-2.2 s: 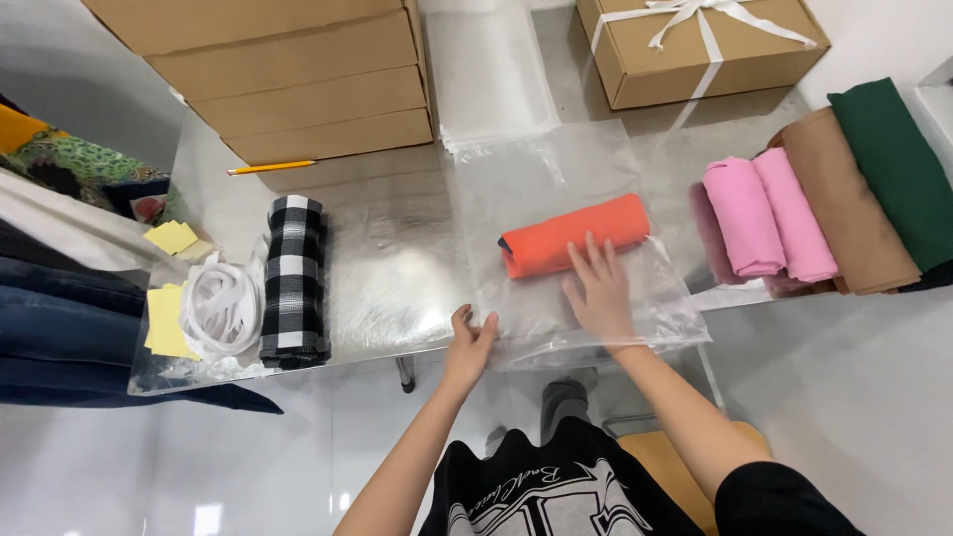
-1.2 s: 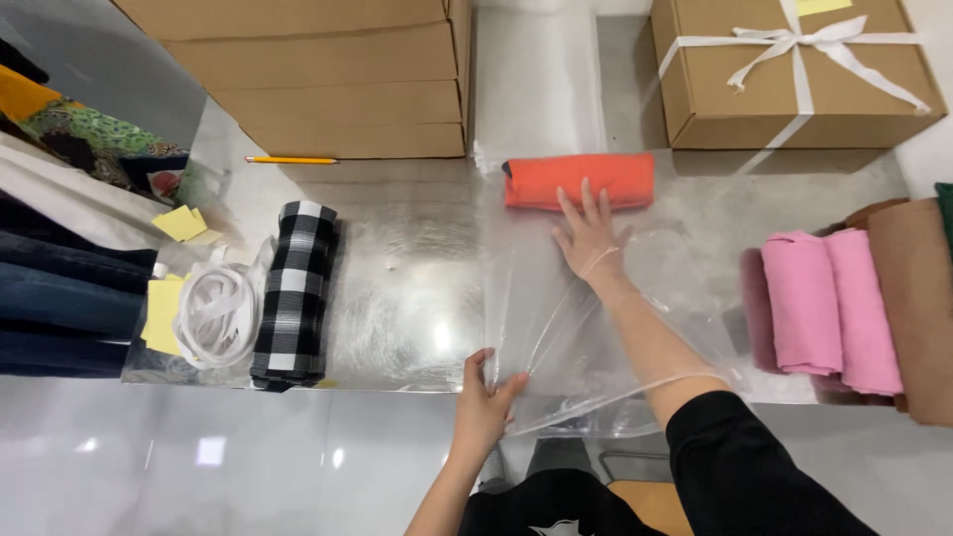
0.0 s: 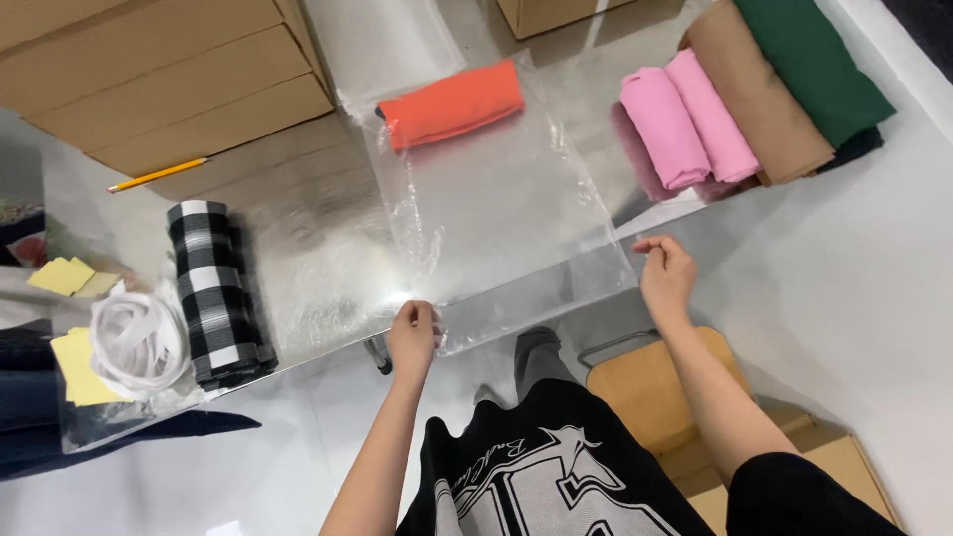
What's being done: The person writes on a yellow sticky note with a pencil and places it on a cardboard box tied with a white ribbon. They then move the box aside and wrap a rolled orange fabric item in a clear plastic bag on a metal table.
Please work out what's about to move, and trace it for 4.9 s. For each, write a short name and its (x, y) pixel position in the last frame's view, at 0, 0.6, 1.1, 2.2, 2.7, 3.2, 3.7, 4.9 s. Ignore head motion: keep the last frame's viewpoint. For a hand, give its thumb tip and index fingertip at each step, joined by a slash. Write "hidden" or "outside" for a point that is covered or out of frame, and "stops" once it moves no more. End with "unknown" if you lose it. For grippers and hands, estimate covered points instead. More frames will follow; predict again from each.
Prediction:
left hand: (428, 306)/(438, 312) (433, 209)/(416, 186) (440, 199)/(427, 173) (414, 220)/(391, 203) (414, 291)/(410, 275) (403, 335)/(398, 325) (414, 229)/(410, 209) (446, 180)/(420, 158)
right hand: (658, 250)/(636, 250) (506, 139)/(494, 124) (497, 150)/(489, 147) (552, 179)/(553, 165) (585, 246)/(581, 232) (626, 283)/(619, 276) (550, 189)/(537, 180) (471, 177)/(462, 152)

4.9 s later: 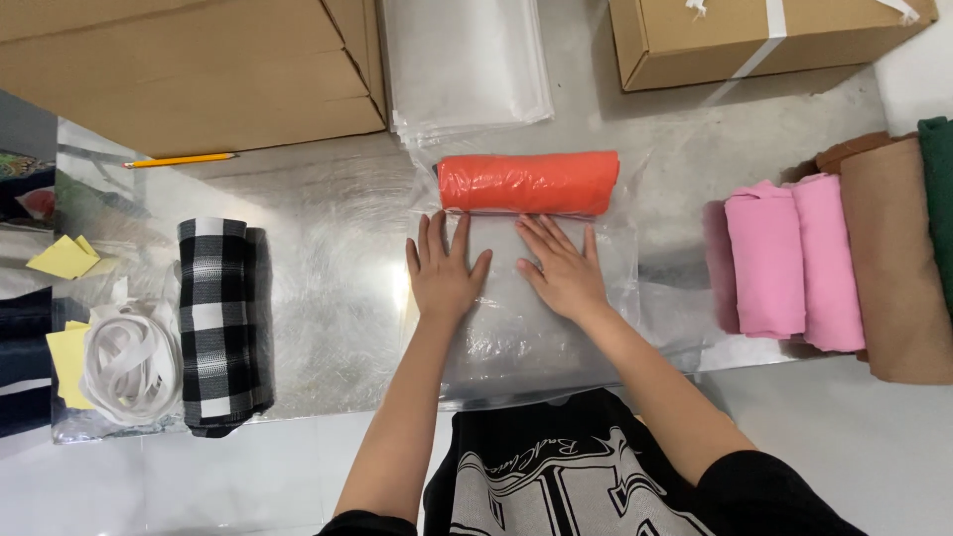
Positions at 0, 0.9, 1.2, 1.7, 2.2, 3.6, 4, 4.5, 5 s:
clear plastic bag: (536, 283) (521, 293) (516, 299) (519, 295) (523, 286) (520, 289) (519, 305) (521, 326) (514, 332)
left hand: (490, 253)/(467, 216) (427, 413)/(424, 391) (429, 436)/(429, 438) (417, 430)/(422, 446) (445, 297)/(434, 270) (413, 301)/(410, 295) (406, 354)/(407, 354) (428, 438)/(424, 428) (389, 426)/(381, 421)
right hand: (519, 262)/(517, 226) (529, 265)/(530, 223) (525, 268)/(529, 222) (525, 270)/(528, 224) (516, 275)/(523, 238) (610, 304)/(615, 310) (622, 336)/(622, 337) (610, 419)/(616, 412) (638, 404)/(648, 397)

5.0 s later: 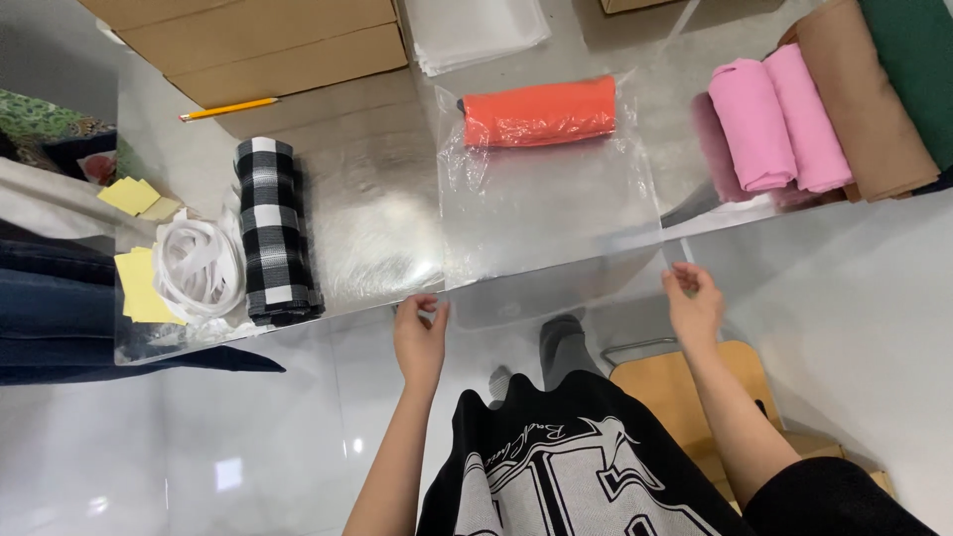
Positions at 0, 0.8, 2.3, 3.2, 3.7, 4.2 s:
rolled orange fabric: (539, 112) (539, 112) (539, 112) (551, 118) (556, 115) (549, 156)
clear plastic bag: (548, 201) (555, 174) (556, 161) (556, 173) (562, 162) (559, 196)
left hand: (443, 305)/(434, 304) (433, 192)/(436, 195) (457, 225)/(457, 231) (483, 117)/(463, 131) (489, 111)/(466, 115) (474, 204)/(470, 217)
right hand: (666, 273)/(674, 267) (678, 167)/(675, 178) (666, 193)/(667, 200) (626, 86)/(633, 99) (628, 108)/(632, 94) (643, 163)/(645, 175)

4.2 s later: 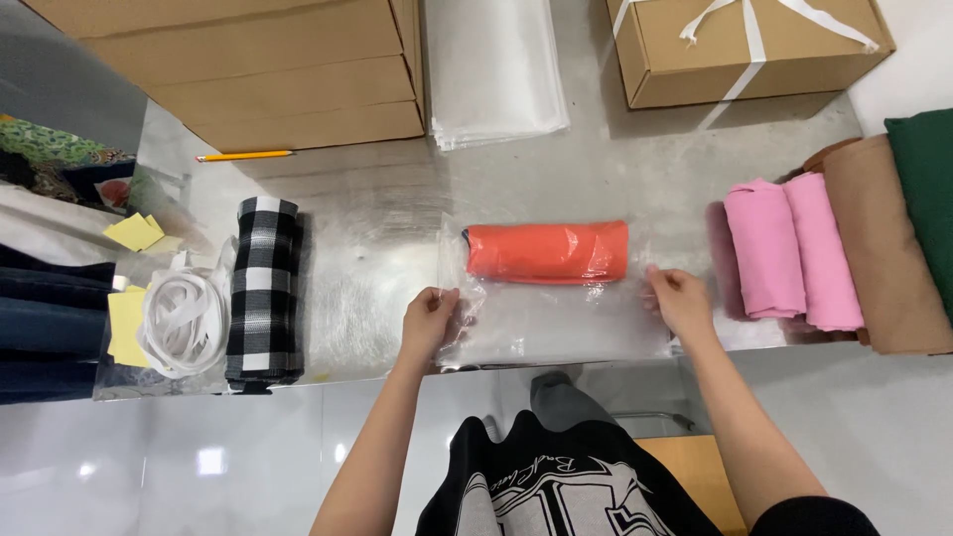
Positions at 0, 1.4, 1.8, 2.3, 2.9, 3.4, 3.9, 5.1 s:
rolled orange fabric: (545, 252) (547, 254) (547, 254) (547, 254) (547, 254) (542, 248) (547, 212) (545, 285)
clear plastic bag: (551, 292) (549, 294) (549, 294) (549, 294) (549, 292) (549, 288) (547, 224) (547, 292)
left hand: (462, 292)/(458, 301) (509, 332)/(518, 301) (510, 333)/(487, 291) (499, 330)/(447, 283) (450, 291)/(438, 297) (444, 285)/(444, 288) (437, 219)/(439, 223) (440, 301)/(436, 312)
right hand: (643, 268)/(645, 277) (571, 329)/(572, 294) (599, 321)/(609, 289) (634, 316)/(650, 287) (656, 294)/(663, 299) (650, 286)/(649, 292) (669, 214)/(671, 223) (659, 320)/(654, 322)

